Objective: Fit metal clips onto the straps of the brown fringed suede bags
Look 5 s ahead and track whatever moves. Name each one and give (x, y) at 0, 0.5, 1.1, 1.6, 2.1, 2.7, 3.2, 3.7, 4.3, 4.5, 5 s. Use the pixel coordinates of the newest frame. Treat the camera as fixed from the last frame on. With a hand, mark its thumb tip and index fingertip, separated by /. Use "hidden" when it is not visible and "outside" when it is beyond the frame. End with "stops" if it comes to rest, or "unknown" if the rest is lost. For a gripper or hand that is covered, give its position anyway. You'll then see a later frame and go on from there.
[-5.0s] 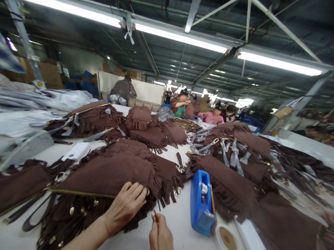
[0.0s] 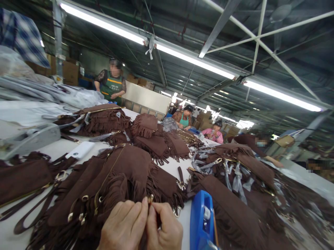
brown fringed suede bag: (117, 198) (116, 198) (118, 198) (119, 198) (119, 199) (119, 201) (120, 201) (122, 205) (133, 241) (133, 244) (134, 247)
left hand: (142, 214)/(147, 203) (142, 214)/(148, 201) (142, 222)/(152, 208) (145, 221)/(152, 207) (144, 219)/(150, 207) (143, 223)/(152, 209) (145, 222)/(152, 209) (143, 224)/(151, 213) (141, 210)/(145, 215) (144, 209)/(146, 216) (148, 211)/(149, 215)
right hand: (154, 208)/(146, 212) (156, 206)/(148, 207) (157, 209)/(151, 220) (158, 206)/(150, 218) (156, 208)/(151, 214) (154, 209)/(149, 216) (157, 210)/(151, 215) (156, 216)/(153, 224) (153, 208)/(151, 212) stops

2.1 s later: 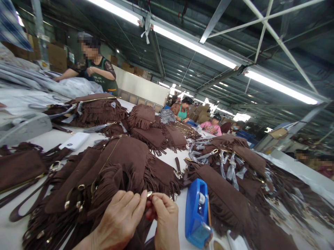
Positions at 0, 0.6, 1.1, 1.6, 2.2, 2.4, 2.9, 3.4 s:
brown fringed suede bag: (115, 187) (116, 189) (117, 189) (119, 193) (131, 225) (131, 227) (131, 230) (131, 234)
left hand: (141, 205)/(147, 195) (141, 209)/(149, 196) (142, 208)/(149, 196) (140, 210)/(149, 200) (139, 197)/(143, 202) (141, 197)/(143, 203) (145, 198)/(147, 202) (139, 194)/(141, 199)
right hand: (153, 195)/(148, 200) (151, 196)/(146, 202) (154, 197)/(148, 202) (154, 203)/(151, 210) (150, 195)/(149, 199) (150, 195)/(148, 197) (152, 194)/(149, 197) (150, 192)/(145, 198)

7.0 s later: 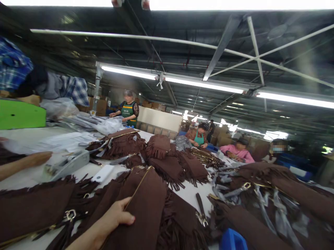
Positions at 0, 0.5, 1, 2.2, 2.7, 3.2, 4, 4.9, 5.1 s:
brown fringed suede bag: (144, 212) outside outside hidden hidden outside outside outside outside
brown wrist strap with metal clasp: (201, 210) (201, 210) (201, 210) (203, 200) (206, 205) (180, 246) outside outside outside

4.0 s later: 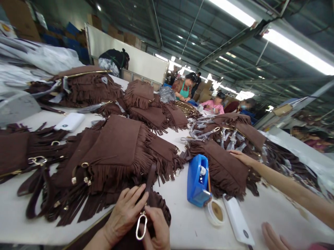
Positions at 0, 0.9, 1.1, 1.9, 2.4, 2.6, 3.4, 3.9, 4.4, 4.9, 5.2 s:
brown fringed suede bag: (125, 233) (130, 236) (124, 239) (133, 232) (139, 232) (140, 232) (137, 234) (128, 236) (114, 235) (99, 232) (91, 244)
brown wrist strap with metal clasp: (146, 201) (146, 204) (145, 206) (157, 200) (157, 189) (157, 190) (153, 196) hidden hidden hidden hidden
left hand: (142, 204)/(148, 195) (143, 202)/(148, 194) (145, 203)/(149, 194) (139, 198)/(142, 187) (145, 195)/(150, 192) (146, 195)/(150, 193) (147, 193)/(150, 193) outside/(88, 229) outside (86, 227)/(89, 210) (84, 234)/(89, 216)

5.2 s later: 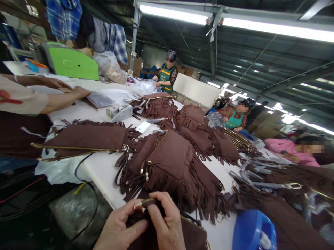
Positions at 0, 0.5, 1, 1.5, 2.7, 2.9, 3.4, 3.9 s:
brown fringed suede bag: (151, 233) (148, 232) (149, 231) (152, 234) (149, 242) (151, 246) (151, 248) (147, 249)
left hand: (149, 220)/(151, 207) (148, 204)/(152, 196) (144, 209)/(149, 198) (146, 217)/(150, 195) (149, 211)/(154, 213) (151, 212)/(152, 224) (152, 213)/(154, 226) (151, 215)/(154, 225)
right hand: (152, 205)/(148, 201) (156, 202)/(152, 198) (154, 212)/(150, 204) (157, 207)/(149, 211) (159, 208)/(154, 215) (160, 207)/(156, 213) (159, 208)/(156, 210) (159, 214)/(153, 220)

